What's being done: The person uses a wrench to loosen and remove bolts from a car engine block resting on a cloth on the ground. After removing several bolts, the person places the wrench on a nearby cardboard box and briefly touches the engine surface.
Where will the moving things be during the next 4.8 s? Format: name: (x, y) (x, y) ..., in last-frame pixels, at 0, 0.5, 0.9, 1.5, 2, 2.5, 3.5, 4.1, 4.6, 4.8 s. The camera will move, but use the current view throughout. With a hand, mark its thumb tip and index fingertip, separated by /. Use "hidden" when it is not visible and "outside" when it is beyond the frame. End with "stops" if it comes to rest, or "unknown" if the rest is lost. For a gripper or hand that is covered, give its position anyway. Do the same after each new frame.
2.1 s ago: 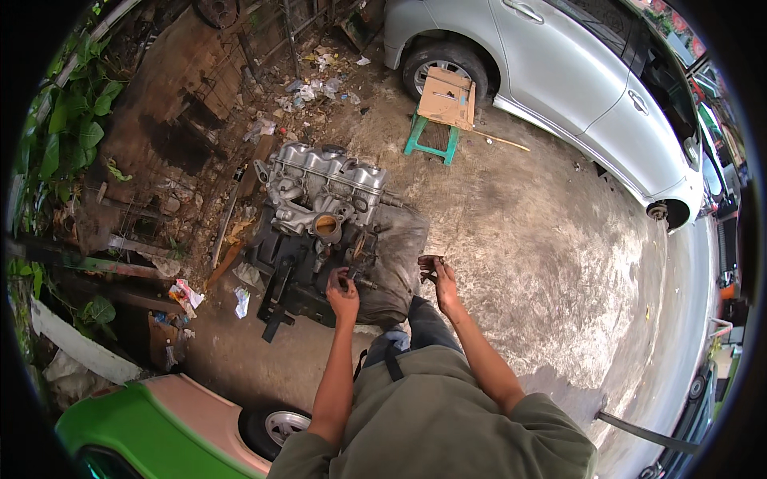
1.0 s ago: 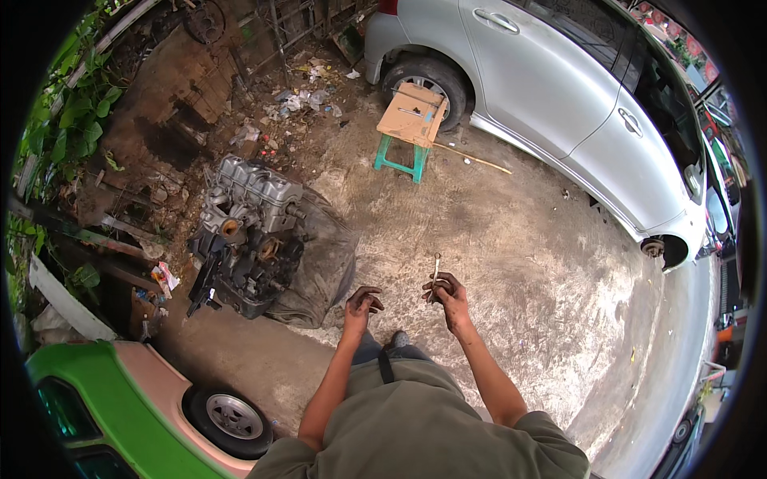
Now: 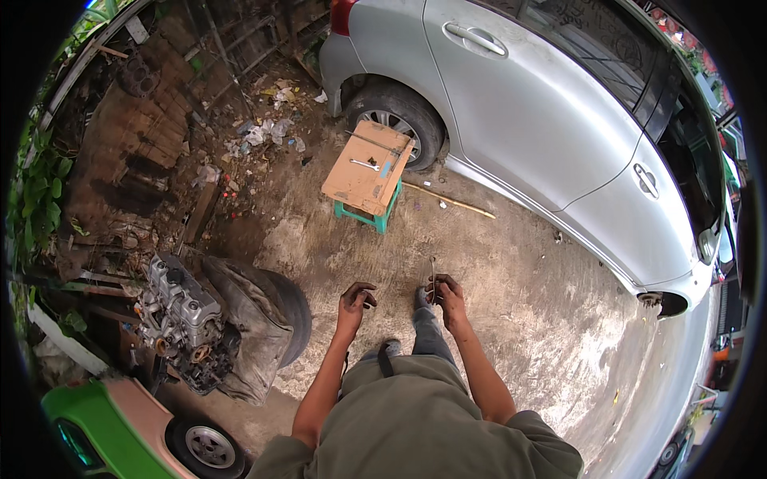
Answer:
small metal wrench: (434, 277) (429, 199) (406, 168) (382, 170) (383, 167) (382, 164) (370, 181) (388, 262) (388, 346) (376, 369)
small dark bolt: hidden hidden hidden hidden hidden (379, 169) (361, 190) (349, 293) (340, 375) (329, 391)
left hand: (365, 292)/(373, 290) (377, 233)/(383, 231) (357, 198)/(364, 199) (359, 180)/(363, 185) (356, 179)/(360, 182) (356, 175)/(360, 176) (365, 190)/(362, 186) (348, 298)/(343, 299) (344, 381)/(337, 368) (331, 401)/(328, 390)
right hand: (440, 283)/(433, 279) (433, 198)/(426, 206) (401, 171)/(400, 176) (379, 174)/(380, 171) (379, 173)/(383, 171) (377, 170)/(383, 170) (373, 190)/(371, 189) (391, 263)/(383, 274) (391, 344)/(385, 352) (379, 368)/(376, 373)

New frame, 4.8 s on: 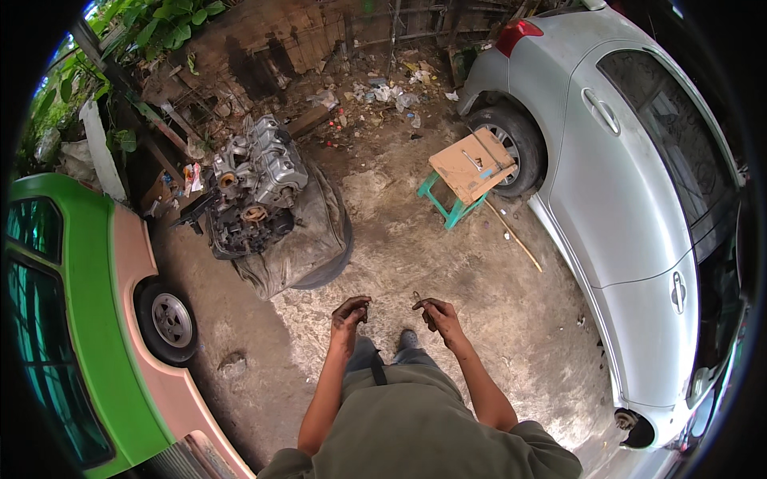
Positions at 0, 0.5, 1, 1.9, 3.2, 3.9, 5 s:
small metal wrench: (421, 304) (315, 310) (258, 289) (188, 225) (191, 165) (199, 168) (219, 185)
small dark bolt: (368, 301) hidden hidden hidden (192, 151) hidden (225, 188)
left hand: (364, 310)/(367, 299) (261, 333)/(259, 325) (209, 292)/(208, 286) (159, 218)/(164, 215) (189, 145)/(193, 146) (212, 152)/(214, 153) (223, 189)/(227, 188)
right hand: (426, 303)/(417, 309) (318, 310)/(314, 313) (257, 286)/(255, 290) (188, 222)/(189, 223) (187, 167)/(190, 168) (209, 172)/(214, 172) (226, 191)/(237, 183)

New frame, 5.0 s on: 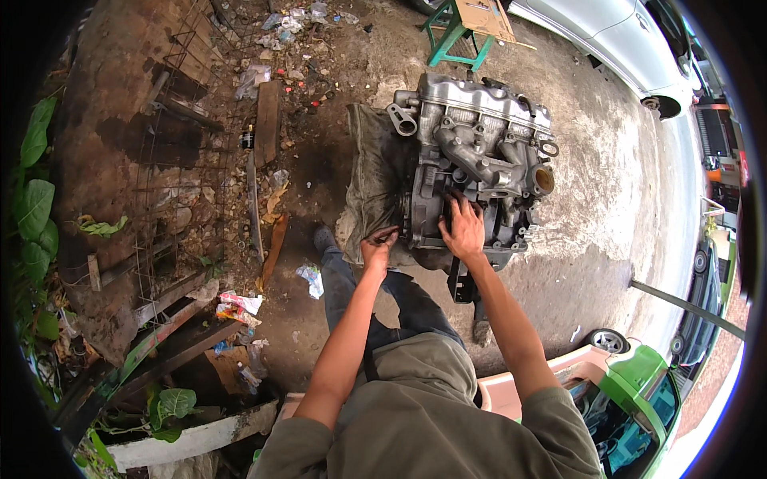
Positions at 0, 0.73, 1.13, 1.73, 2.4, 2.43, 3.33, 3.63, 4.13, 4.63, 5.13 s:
left hand: (397, 234)/(396, 228) (396, 234)/(397, 228) (394, 231)/(395, 228) (394, 231)/(392, 227) (393, 222)/(391, 221) stops
right hand: (444, 219)/(449, 194) (442, 219)/(450, 194) (441, 219)/(450, 195) (443, 219)/(450, 194) (456, 237)/(456, 202) (456, 237)/(456, 202) unknown

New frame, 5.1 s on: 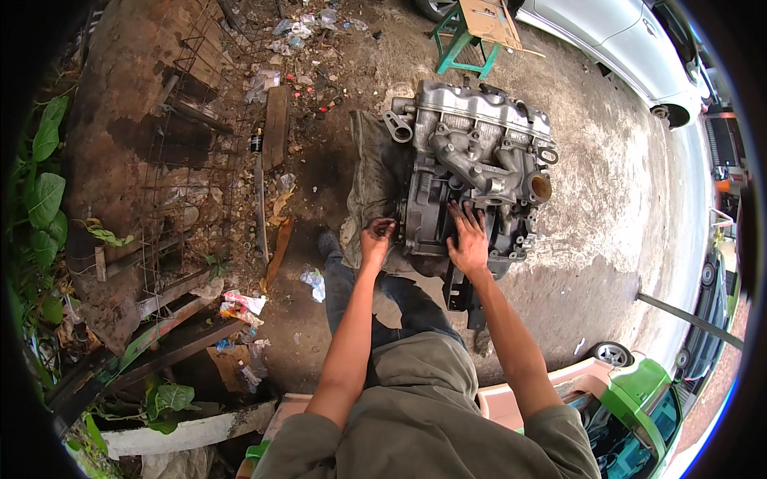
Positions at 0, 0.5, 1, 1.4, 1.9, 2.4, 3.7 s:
left hand: (392, 224)/(392, 222) (390, 223)/(389, 222) (391, 226)/(390, 220) (392, 221)/(391, 219) (373, 249)/(362, 235) (370, 238)/(368, 235) (394, 230)/(394, 217)
right hand: (453, 238)/(454, 205) (453, 238)/(453, 204) (452, 236)/(453, 202) (452, 234)/(452, 202) (448, 238)/(451, 203) (448, 230)/(441, 197) (440, 219)/(415, 196)

